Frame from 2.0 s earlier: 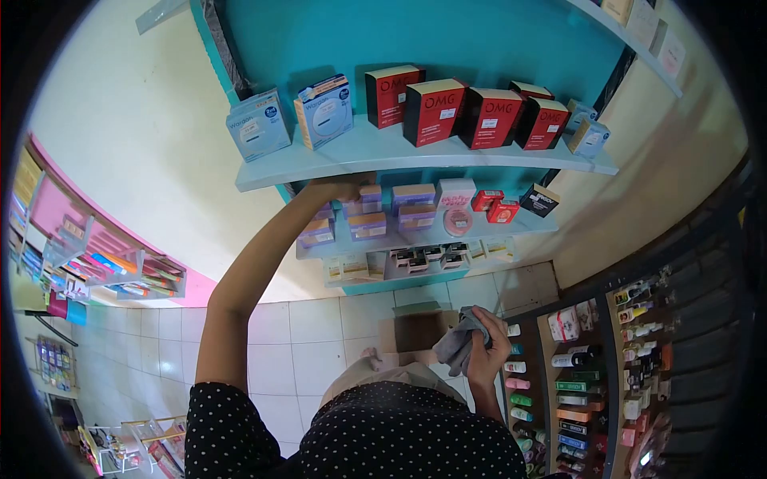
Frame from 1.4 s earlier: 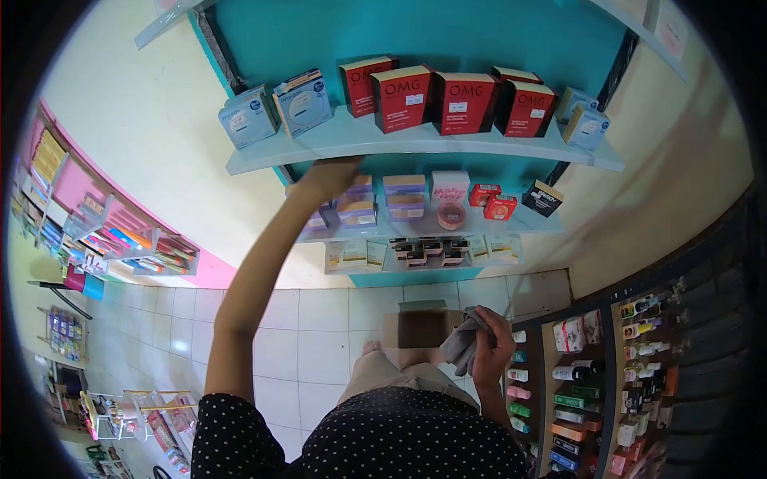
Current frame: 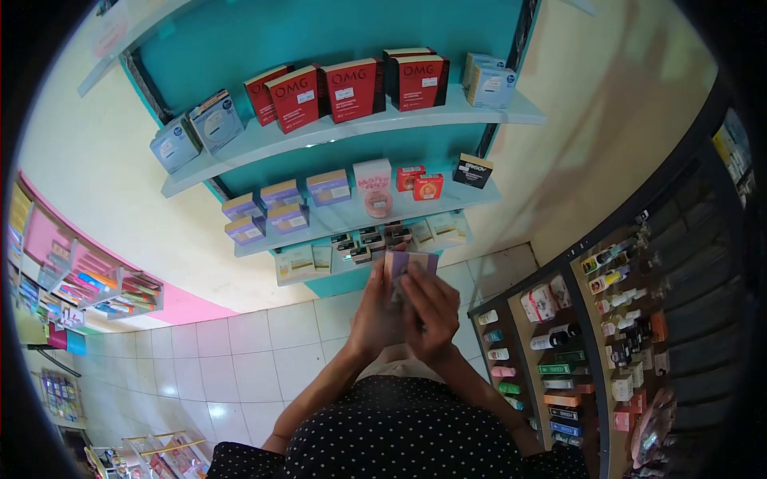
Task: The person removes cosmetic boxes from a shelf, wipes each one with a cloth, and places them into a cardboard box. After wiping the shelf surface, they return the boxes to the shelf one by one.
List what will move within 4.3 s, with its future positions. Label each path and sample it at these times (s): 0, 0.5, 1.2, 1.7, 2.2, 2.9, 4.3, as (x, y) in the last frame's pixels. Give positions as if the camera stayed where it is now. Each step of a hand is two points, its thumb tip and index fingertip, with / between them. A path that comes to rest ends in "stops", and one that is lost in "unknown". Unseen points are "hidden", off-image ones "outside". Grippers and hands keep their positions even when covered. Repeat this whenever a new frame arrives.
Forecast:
gray cloth: (395, 314) (422, 368) (434, 335) (422, 328) (366, 260) (348, 240) (498, 309)
purple and tan cosmetic box: (411, 271) (435, 302) (416, 296) (384, 313) (335, 221) (329, 209) (333, 210)
purple and tan cosmetic box: (328, 187) (328, 187) (328, 187) (328, 187) (328, 187) (328, 187) (342, 262)
left hand: (379, 266)/(400, 246) (454, 338)/(439, 265) (440, 338)/(419, 267) (370, 328)/(402, 290) (288, 271)/(294, 262) (262, 234)/(257, 212) (299, 255)/(338, 243)
right hand: (409, 302)/(409, 277) (450, 284)/(440, 266) (446, 325)/(441, 300) (408, 331)/(394, 292) (349, 219)/(346, 203) (338, 211)/(334, 190) (508, 300)/(513, 287)

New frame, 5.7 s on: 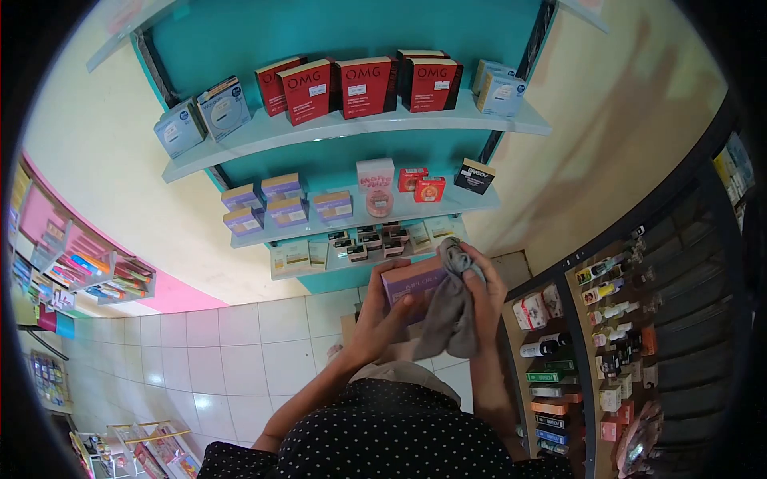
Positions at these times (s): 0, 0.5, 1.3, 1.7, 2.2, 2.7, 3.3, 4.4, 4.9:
gray cloth: (451, 307) (440, 331) (457, 339) (460, 338) (463, 338) (461, 338) (466, 332) (442, 281) (459, 293)
purple and tan cosmetic box: (415, 287) (425, 297) (336, 163) (331, 174) (337, 180) (332, 180) stops
pink cosmetic box: (375, 175) (375, 175) (375, 175) (375, 175) (375, 175) (381, 174) (383, 202) (417, 271) (432, 293)
left hand: (412, 296)/(402, 261) (418, 306)/(412, 270) (328, 164)/(335, 143) (325, 174)/(324, 158) (323, 189)/(328, 171) (374, 179)/(382, 157) (373, 190)/(374, 182) (402, 290)/(423, 231) (455, 346)/(436, 251)
right hand: (467, 271)/(459, 248) (457, 289)/(443, 277) (488, 313)/(477, 303) (491, 314)/(478, 303) (492, 315)/(481, 304) (491, 314)/(481, 302) (499, 308)/(487, 294) (441, 291)/(448, 263) (453, 294)/(452, 274)

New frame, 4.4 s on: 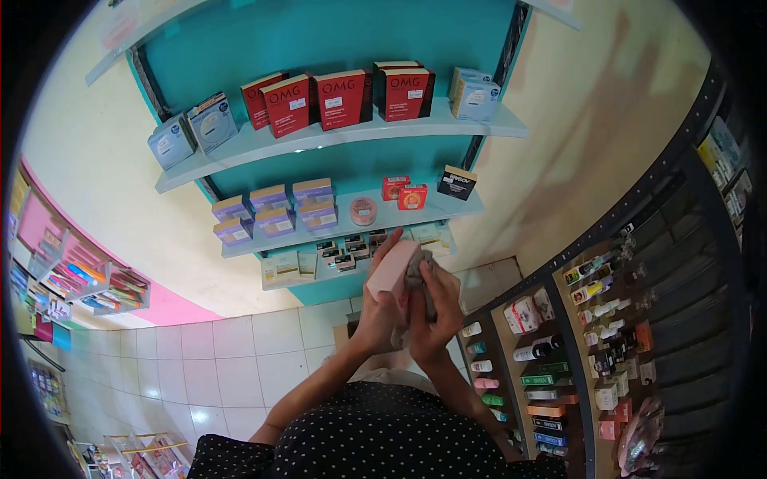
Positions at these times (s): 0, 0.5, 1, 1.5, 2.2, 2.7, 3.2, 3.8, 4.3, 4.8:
gray cloth: (418, 281) (434, 292) (443, 303) (427, 326) (430, 338) (428, 343) (436, 357) (395, 352) (353, 335) (346, 347)
pink cosmetic box: (393, 272) (410, 294) (412, 291) (407, 292) (365, 209) (406, 292) (431, 301) (340, 318) (325, 296) (311, 308)
round pink compact: (363, 211) (363, 211) (363, 211) (363, 211) (363, 211) (363, 211) (376, 209) (318, 335) (268, 300) (278, 317)
left hand: (375, 289)/(399, 235) (432, 345)/(411, 253) (420, 320)/(414, 262) (379, 267)/(387, 261) (365, 214)/(360, 183) (407, 266)/(409, 250) (376, 228)/(376, 202) (313, 335)/(326, 324) (251, 287)/(281, 289) (282, 325)/(298, 315)
right hand: (418, 291)/(423, 264) (428, 294)/(426, 273) (450, 287)/(451, 263) (433, 294)/(445, 271) (449, 307)/(441, 298) (416, 310)/(419, 296) (438, 320)/(438, 310) (358, 324)/(360, 311) (334, 301)/(336, 292) (320, 315)/(324, 308)

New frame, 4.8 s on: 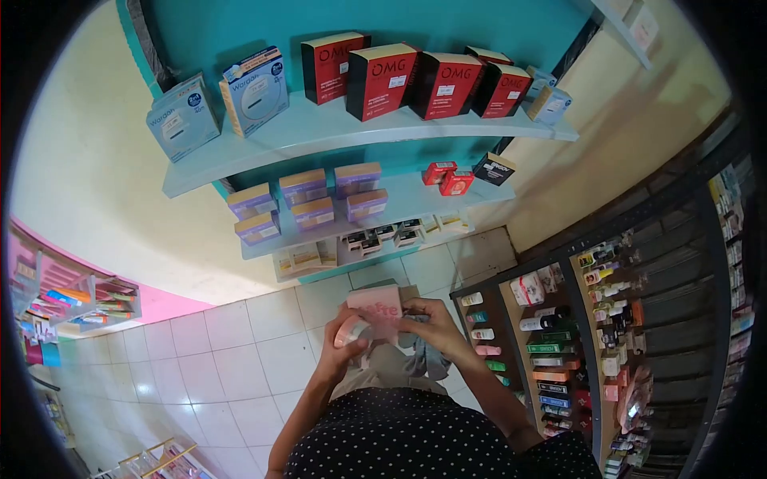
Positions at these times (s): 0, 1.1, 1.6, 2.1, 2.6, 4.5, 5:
gray cloth: (428, 351) (476, 280) (405, 329) (399, 324) (436, 339) (456, 360) (491, 193)
pink cosmetic box: (376, 313) (391, 319) (375, 310) (370, 310) hidden (367, 308) (367, 308)
round pink compact: (351, 333) (391, 314) hidden hidden hidden hidden hidden
pair of small red boxes: (448, 178) (463, 262) (425, 291) (404, 307) (390, 317) stops
left hand: (363, 343)/(368, 325) (395, 323)/(388, 316) (383, 315)/(377, 311) (376, 319)/(372, 307) (410, 309)/(407, 291) (445, 356)/(446, 352) (435, 312)/(429, 288)
right hand: (396, 323)/(393, 312) (462, 269)/(474, 258) (387, 316)/(390, 313) (385, 313)/(385, 311) (440, 322)/(439, 324) (466, 348)/(467, 346) (498, 182)/(499, 175)

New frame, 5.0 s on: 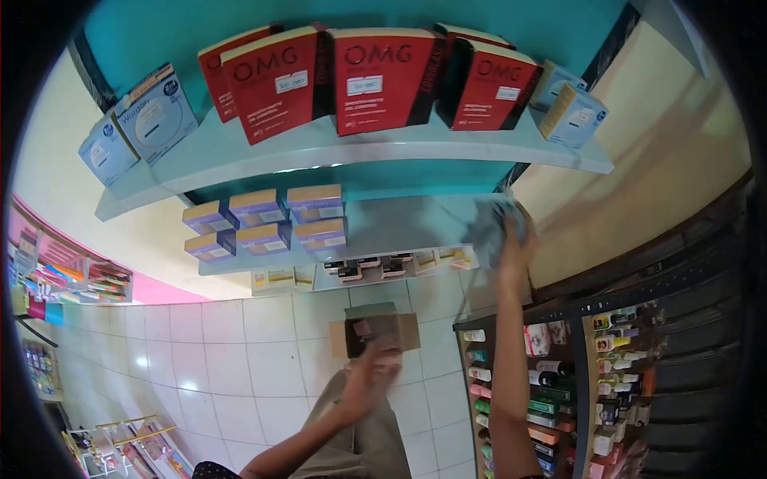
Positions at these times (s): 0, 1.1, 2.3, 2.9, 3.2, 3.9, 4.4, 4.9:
gray cloth: (491, 232) (509, 213) (496, 210) (409, 227) (439, 231) (404, 400) (404, 398) (384, 430)
black and gold cosmetic box: (365, 345) (365, 345) (365, 345) (365, 345) (365, 345) (365, 345) (371, 345) (424, 325)
left hand: (394, 370)/(392, 340) (305, 375)/(299, 354) (311, 372)/(306, 353) (336, 374)/(331, 353) (336, 381)/(332, 362) (365, 347)/(361, 338) (367, 350)/(368, 339) (420, 332)/(418, 318)
right hand: (500, 219)/(506, 210) (509, 210)/(507, 189) (493, 214)/(492, 192) (408, 242)/(397, 220) (441, 235)/(440, 217) (401, 392)/(403, 394) (407, 392)/(408, 396) (385, 419)/(389, 421)

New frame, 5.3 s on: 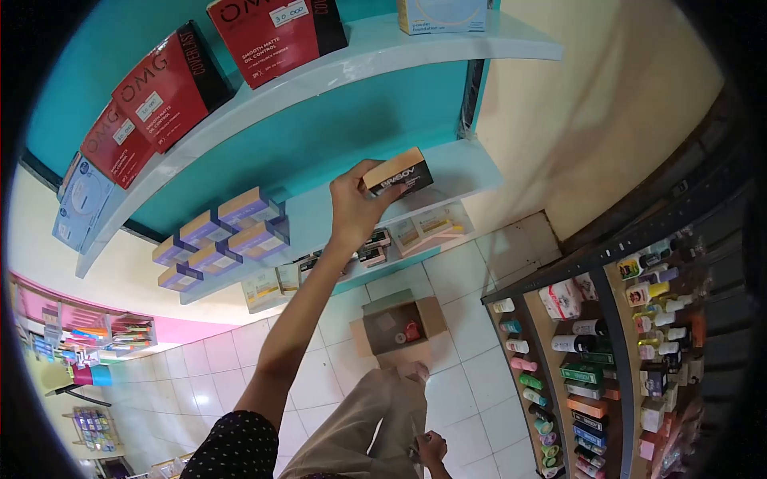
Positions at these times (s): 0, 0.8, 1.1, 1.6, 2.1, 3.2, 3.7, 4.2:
gray cloth: (419, 449) (422, 462) (423, 460) (421, 457) hidden (434, 401) (435, 412) (449, 424)
pink cosmetic box: (385, 321) (385, 321) (385, 321) (385, 321) (387, 320) (426, 366) (337, 197) (329, 181)
black and gold cosmetic box: (399, 175) (476, 155) (479, 155) hidden hidden (478, 158) stops
left hand: (402, 188)/(390, 171) (481, 164)/(472, 145) (488, 167)/(476, 144) (404, 342)/(405, 323) (388, 329)/(391, 324) (431, 401)/(421, 350) (325, 213)/(313, 187) (322, 187)/(314, 162)
right hand: (417, 436)/(424, 437) (424, 441)/(431, 443) (426, 440)/(432, 441) (428, 441)/(429, 444) (412, 449)/(414, 453) (454, 373)/(447, 359) (456, 388)/(445, 378) (468, 401)/(458, 392)

